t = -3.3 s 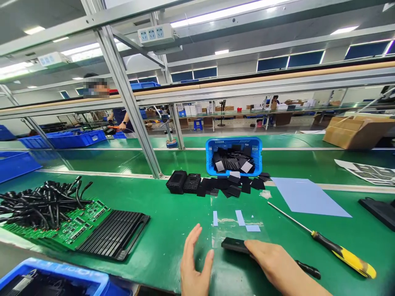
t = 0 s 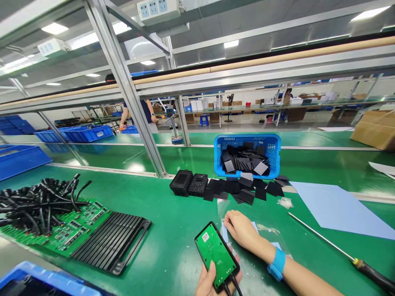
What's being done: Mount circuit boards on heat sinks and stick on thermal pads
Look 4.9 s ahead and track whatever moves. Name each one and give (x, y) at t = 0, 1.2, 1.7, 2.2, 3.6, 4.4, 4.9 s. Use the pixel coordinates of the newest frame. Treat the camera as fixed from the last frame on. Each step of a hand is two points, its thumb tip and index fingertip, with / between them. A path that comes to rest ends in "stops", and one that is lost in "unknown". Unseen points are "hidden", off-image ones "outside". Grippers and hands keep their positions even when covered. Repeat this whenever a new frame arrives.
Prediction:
green circuit board in black heat sink with cables: (216, 255) (230, 254) (237, 259) (238, 259) (237, 259) stops
light blue thermal pad strip: (225, 232) (246, 234) (252, 276) (251, 273) (249, 269) stops
left hand: (215, 261)/(215, 249) (227, 257)/(227, 242) (237, 261)/(231, 242) (237, 260)/(229, 239) (236, 261)/(229, 242) (236, 263)/(230, 244) (232, 262)/(225, 245)
right hand: (228, 221)/(225, 225) (252, 225)/(255, 234) (250, 267)/(256, 276) (247, 260)/(256, 271) (250, 252)/(254, 259) (250, 254)/(254, 265) (254, 249)/(255, 260)

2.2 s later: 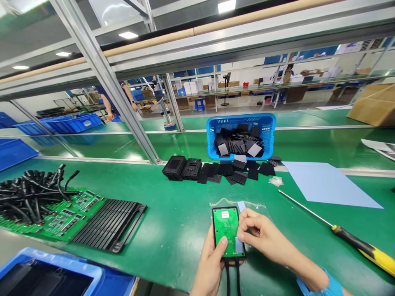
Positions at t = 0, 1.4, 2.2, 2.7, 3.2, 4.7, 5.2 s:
small light blue thermal pad piece: (259, 221) (259, 221) (259, 221) (259, 221) (259, 221) (250, 218) (236, 225)
right hand: (236, 234)/(243, 243) (239, 227)/(242, 232) (239, 228)/(242, 237) (243, 224)/(244, 233) (260, 200)/(261, 207) (251, 218)/(252, 223) (236, 220)/(236, 224)

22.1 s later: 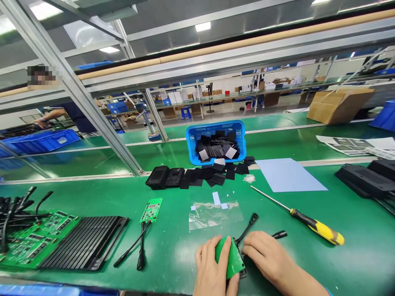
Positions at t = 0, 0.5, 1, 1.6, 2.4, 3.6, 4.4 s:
green circuit board with two cables: (230, 257) (229, 261) (228, 260) (226, 261) (226, 259) (221, 263) (217, 266)
black heat sink plate: (238, 271) (233, 271) (230, 267) (229, 266) (226, 263) (221, 267) (215, 270)
yellow and black screwdriver: (305, 220) (305, 220) (305, 220) (305, 220) (305, 220) (277, 223) (212, 241)
left hand: (236, 270)/(230, 240) (238, 286)/(233, 251) (237, 295)/(234, 252) outside/(233, 254) outside/(238, 260) (252, 295)/(236, 261) (235, 282)/(238, 265)
right hand: (249, 254)/(241, 255) (248, 263)/(244, 264) (242, 246)/(241, 249) (248, 257)/(244, 265) (246, 261)/(241, 265) (260, 223)/(267, 221) (202, 242)/(205, 247)

